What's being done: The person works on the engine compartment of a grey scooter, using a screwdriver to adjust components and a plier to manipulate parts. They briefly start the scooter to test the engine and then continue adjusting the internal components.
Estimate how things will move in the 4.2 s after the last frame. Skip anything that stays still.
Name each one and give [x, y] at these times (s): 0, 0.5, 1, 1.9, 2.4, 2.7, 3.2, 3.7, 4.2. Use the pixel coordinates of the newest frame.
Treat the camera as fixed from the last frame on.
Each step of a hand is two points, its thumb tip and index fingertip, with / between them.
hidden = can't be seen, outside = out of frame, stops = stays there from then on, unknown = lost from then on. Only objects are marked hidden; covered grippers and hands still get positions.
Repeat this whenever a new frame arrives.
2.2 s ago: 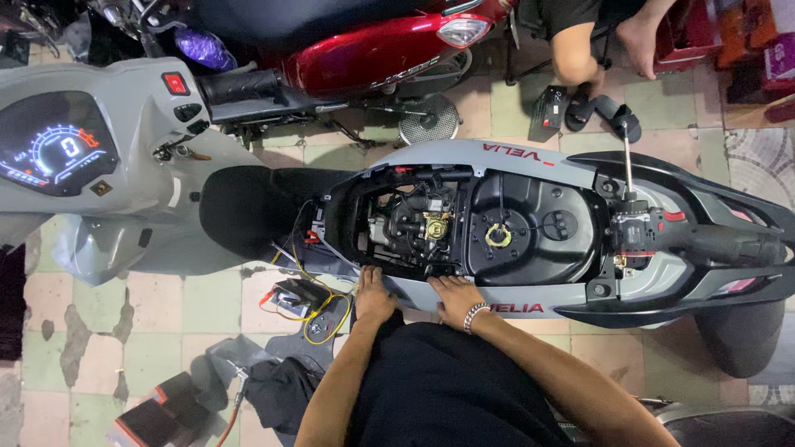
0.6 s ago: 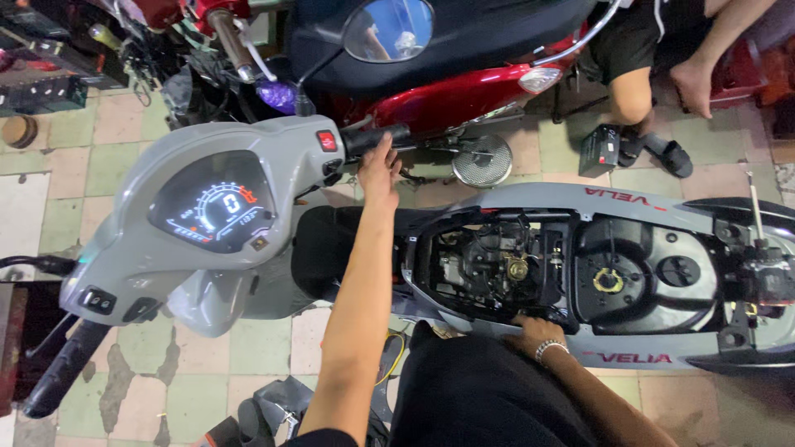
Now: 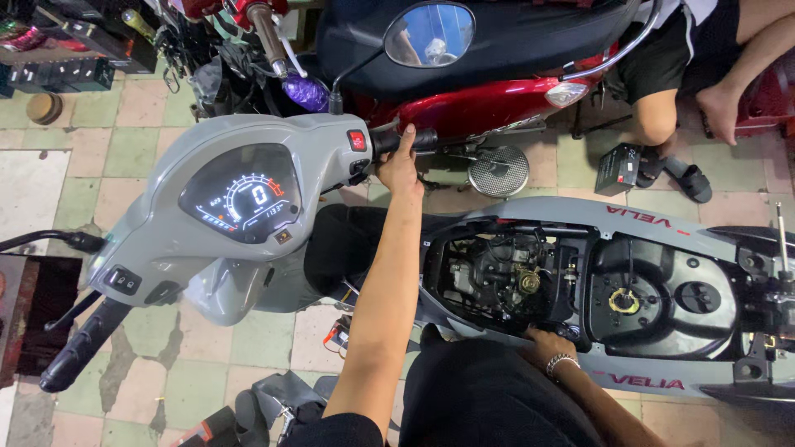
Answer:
left hand: [411, 131]/[397, 137] [411, 134]/[394, 135] [414, 141]/[396, 130] [414, 147]/[399, 131] [418, 152]/[406, 134] [419, 152]/[407, 135] [420, 153]/[408, 134] [439, 211]/[440, 202] [477, 273]/[474, 270]
right hand: [518, 351]/[526, 336] [520, 354]/[526, 336] [519, 349]/[526, 335] [523, 349]/[529, 331] [524, 351]/[532, 336] [530, 349]/[537, 332] [536, 350]/[541, 340] [536, 359]/[542, 339] [498, 300]/[508, 289]

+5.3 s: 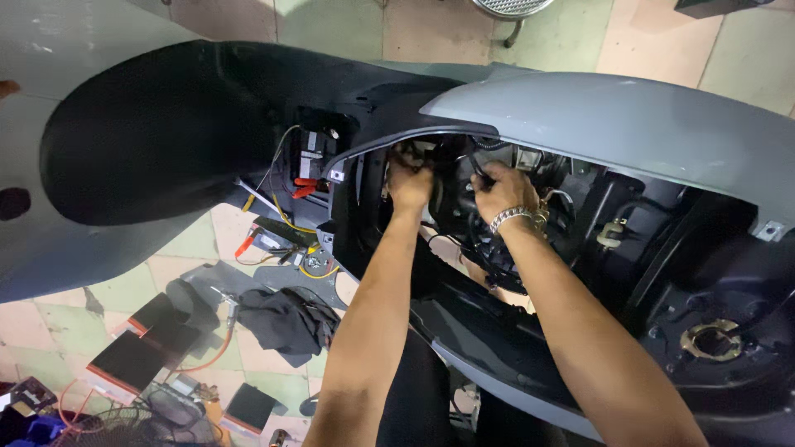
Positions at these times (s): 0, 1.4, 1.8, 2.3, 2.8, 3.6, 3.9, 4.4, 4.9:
black ignition cable with plug cap: [477, 169] [475, 180] [477, 177] [485, 186] [471, 194] hidden hidden hidden hidden
left hand: [430, 161]/[400, 142] [442, 145]/[435, 131] [438, 144]/[434, 130] [440, 157]/[433, 139] [438, 152]/[422, 144] [406, 209]/[406, 202] [418, 187]/[417, 182] [421, 247]/[405, 226] [427, 306]/[423, 289]
right hand: [472, 176]/[482, 167] [474, 199]/[483, 175] [480, 193]/[488, 175] [482, 193]/[494, 179] [475, 213]/[487, 210] [436, 188]/[439, 185] [444, 174]/[443, 172] [465, 210]/[458, 196] [445, 286]/[445, 262]

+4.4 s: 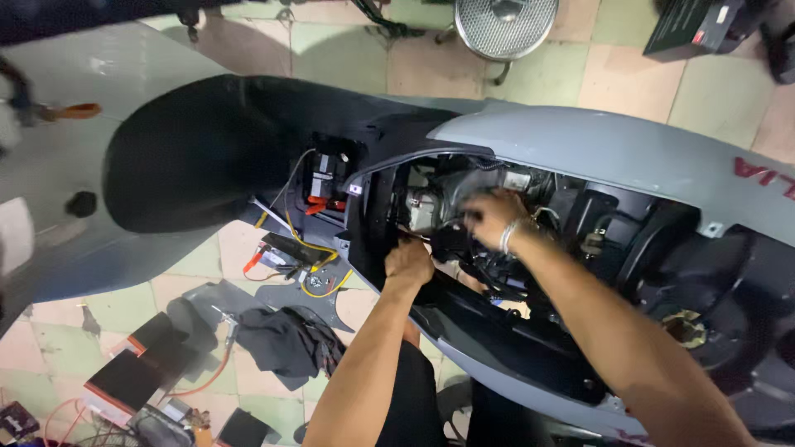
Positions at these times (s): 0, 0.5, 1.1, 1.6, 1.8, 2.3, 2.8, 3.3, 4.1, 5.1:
left hand: [429, 260]/[413, 242] [442, 302]/[438, 287] outside outside outside outside outside outside outside outside
right hand: [469, 223]/[462, 212] [455, 289]/[453, 268] outside/[400, 437] outside outside outside outside outside outside outside

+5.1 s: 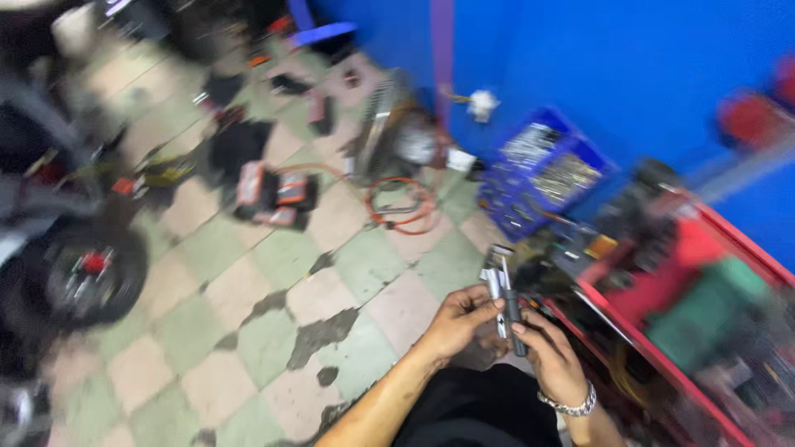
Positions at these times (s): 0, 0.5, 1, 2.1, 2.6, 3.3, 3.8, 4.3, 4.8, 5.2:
silver tubular socket wrench: [497, 299] [439, 241] [389, 218] outside outside [174, 51] [173, 73] hidden hidden hidden
black-handled screwdriver: [512, 310] [507, 241] [404, 197] outside outside [179, 62] [159, 63] [147, 52] [154, 56] [154, 58]
left hand: [499, 304]/[507, 301] [449, 243]/[445, 231] [395, 222]/[383, 216] outside outside [172, 48]/[176, 47] [174, 72]/[178, 76] [183, 91]/[187, 97] [177, 90]/[173, 101] [174, 89]/[172, 100]
right hand: [520, 329]/[504, 320] [501, 256]/[493, 250] [398, 207]/[410, 215] outside outside [181, 57]/[183, 64] [161, 63]/[163, 67] [148, 56]/[155, 58] [156, 58]/[158, 61] [157, 59]/[157, 62]

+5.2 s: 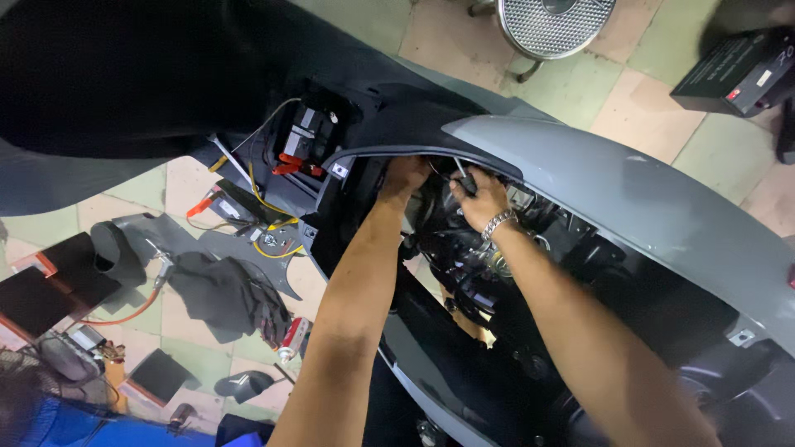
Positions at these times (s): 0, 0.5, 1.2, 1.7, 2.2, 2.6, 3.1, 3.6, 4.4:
black-handled screwdriver: [465, 178] [452, 187] hidden hidden hidden hidden hidden [466, 223] [463, 231]
left hand: [438, 152]/[428, 131] [430, 160]/[414, 153] [430, 150]/[426, 136] [444, 148]/[444, 136] [436, 151]/[437, 138] [433, 156]/[432, 140] [439, 155]/[437, 139] [438, 149]/[428, 134] [441, 153]/[418, 121]
right hand: [451, 184]/[456, 176] [443, 195]/[448, 175] [448, 180]/[461, 168] [446, 175]/[463, 163] [456, 173]/[460, 153] [453, 177]/[471, 185] [468, 193]/[474, 179] [471, 231]/[482, 222] [463, 243]/[472, 231]

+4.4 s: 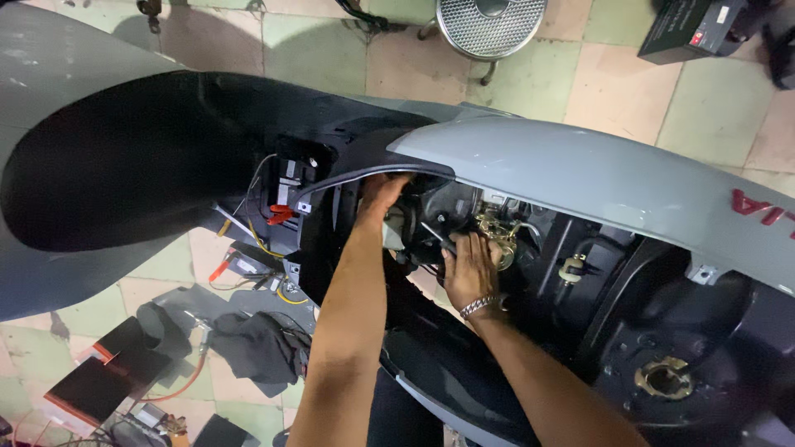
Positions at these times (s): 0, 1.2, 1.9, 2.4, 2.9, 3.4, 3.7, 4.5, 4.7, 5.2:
right hand: [445, 251]/[452, 237] [445, 267]/[447, 251] [445, 262]/[442, 245] [450, 267]/[447, 255] [448, 267]/[444, 250] [446, 263]/[441, 246] [446, 264]/[444, 249] [438, 263]/[439, 247] stops

